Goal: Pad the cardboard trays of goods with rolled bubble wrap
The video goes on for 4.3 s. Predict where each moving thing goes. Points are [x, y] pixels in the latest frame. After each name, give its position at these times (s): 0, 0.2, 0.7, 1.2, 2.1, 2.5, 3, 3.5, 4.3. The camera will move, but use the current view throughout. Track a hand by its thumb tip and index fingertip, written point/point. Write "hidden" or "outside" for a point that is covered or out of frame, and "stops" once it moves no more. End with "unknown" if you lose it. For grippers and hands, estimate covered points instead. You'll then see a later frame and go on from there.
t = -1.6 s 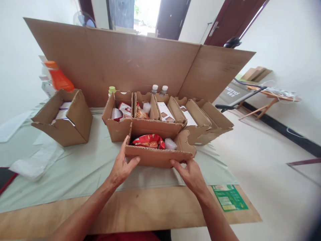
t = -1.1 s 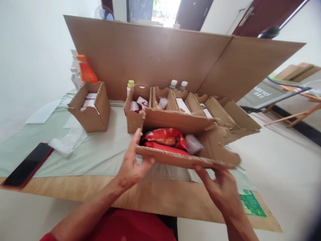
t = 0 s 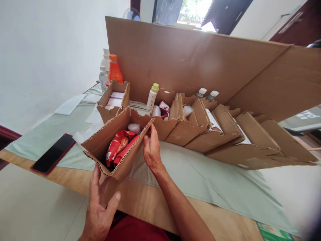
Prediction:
cardboard tray with red snack bags: [119, 144] [119, 140] [124, 134] [138, 115] [139, 109] stops
cardboard tray with white and purple boxes: [115, 101] [115, 101] [115, 101] [115, 101] [116, 105] [115, 141] [126, 163] [202, 153] [199, 153]
long bubble wrap sheet: [84, 135] [84, 135] [84, 135] [84, 135] [84, 135] [84, 135] [84, 135] [84, 135] [152, 178]
left hand: [116, 189]/[97, 168] [117, 187]/[100, 166] [126, 184]/[113, 162] [147, 148]/[138, 130] [106, 114]/[109, 114] [142, 173]/[145, 172] [83, 150]/[97, 141] [161, 159]/[157, 143] [155, 194]/[159, 190]
right hand: [145, 136]/[149, 122] [140, 134]/[144, 122] [142, 135]/[143, 122] [152, 144]/[148, 139] [150, 144]/[146, 143] [153, 150]/[152, 143] [155, 192]/[158, 170] [231, 168]/[219, 158] [179, 192]/[170, 180]

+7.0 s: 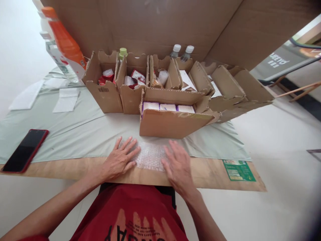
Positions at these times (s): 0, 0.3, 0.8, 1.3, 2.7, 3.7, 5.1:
long bubble wrap sheet: [149, 155] [149, 155] [145, 159] [125, 147] [125, 140] [123, 142] [118, 155]
left hand: [134, 160]/[139, 149] [134, 161]/[139, 149] [117, 150]/[118, 151] [122, 136]/[125, 125] [126, 155]/[127, 141] [119, 156]/[124, 148] [120, 158]/[121, 153]
right hand: [163, 160]/[161, 148] [173, 167]/[169, 157] [169, 158]/[170, 159] [137, 168]/[134, 157] [136, 152]/[136, 155] [134, 153]/[129, 150] [131, 159]/[128, 157]

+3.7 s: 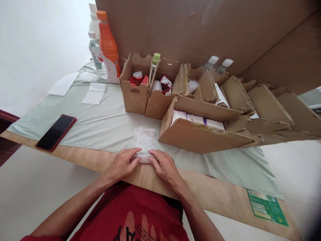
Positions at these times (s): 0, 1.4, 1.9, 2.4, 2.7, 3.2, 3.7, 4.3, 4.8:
long bubble wrap sheet: [144, 145] [139, 157] [163, 168] [181, 156] [167, 164] [168, 164] [163, 167] [160, 168] [158, 169]
left hand: [136, 158]/[141, 150] [141, 161]/[140, 155] [160, 166]/[152, 165] [172, 157]/[166, 144] [167, 159]/[162, 144] [165, 181]/[171, 175] [152, 179]/[159, 174] [150, 189]/[158, 172] [133, 164]/[127, 161]
right hand: [152, 159]/[147, 154] [150, 165]/[146, 161] [173, 173]/[171, 173] [190, 167]/[189, 164] [172, 169]/[172, 159] [179, 165]/[176, 164] [174, 174]/[173, 162] [168, 186]/[166, 170] [185, 175]/[188, 173]

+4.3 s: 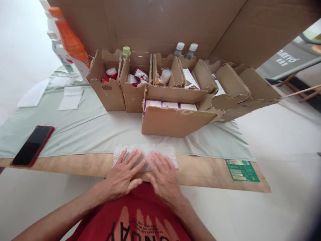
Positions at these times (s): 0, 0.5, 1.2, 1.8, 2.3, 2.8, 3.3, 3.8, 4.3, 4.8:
cardboard tray with white and purple boxes: [176, 113] [176, 113] [176, 113] [176, 113] [176, 113] [176, 113] [176, 113] [153, 109] [96, 130] [50, 122]
long bubble wrap sheet: [145, 158] [145, 160] [188, 98] [177, 106] [182, 106] [185, 105] [177, 109] [151, 101] [97, 124] [49, 117]
left hand: [140, 180]/[145, 162] [119, 161]/[114, 159] [152, 97]/[149, 98] [149, 102]/[146, 104] [168, 92]/[159, 99] [172, 103]/[161, 114] [146, 117]/[137, 101] [137, 123]/[115, 100] [92, 149]/[59, 131] [76, 139]/[24, 139]
right hand: [155, 173]/[151, 158] [170, 159]/[173, 157] [219, 100]/[222, 102] [198, 100]/[207, 102] [203, 92]/[209, 101] [219, 114]/[213, 110] [210, 121]/[214, 108] [176, 127]/[188, 105] [122, 130]/[130, 107] [84, 111]/[91, 102]

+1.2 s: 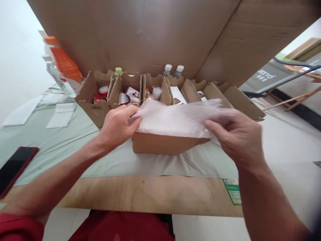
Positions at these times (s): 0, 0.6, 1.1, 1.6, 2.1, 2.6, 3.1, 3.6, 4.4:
cardboard tray with white and purple boxes: [170, 139] [170, 139] [170, 139] [170, 139] [170, 139] [137, 132] [74, 157] [25, 147] [68, 98]
long bubble wrap sheet: [173, 118] [165, 123] [169, 124] [172, 125] [166, 126] [136, 123] [78, 148] [27, 140] [72, 91]
left hand: [137, 118]/[135, 118] [137, 120]/[133, 122] [153, 112]/[145, 118] [156, 126]/[147, 134] [132, 137]/[124, 120] [120, 147]/[98, 121] [69, 177]/[30, 159] [55, 162]/outside [94, 133]/[73, 124]
right hand: [203, 121]/[207, 123] [185, 118]/[194, 120] [188, 113]/[195, 121] [203, 137]/[198, 132] [197, 141]/[201, 125] [161, 151]/[174, 125] [105, 154]/[117, 126] [68, 130]/[78, 119] [93, 157]/[90, 157]

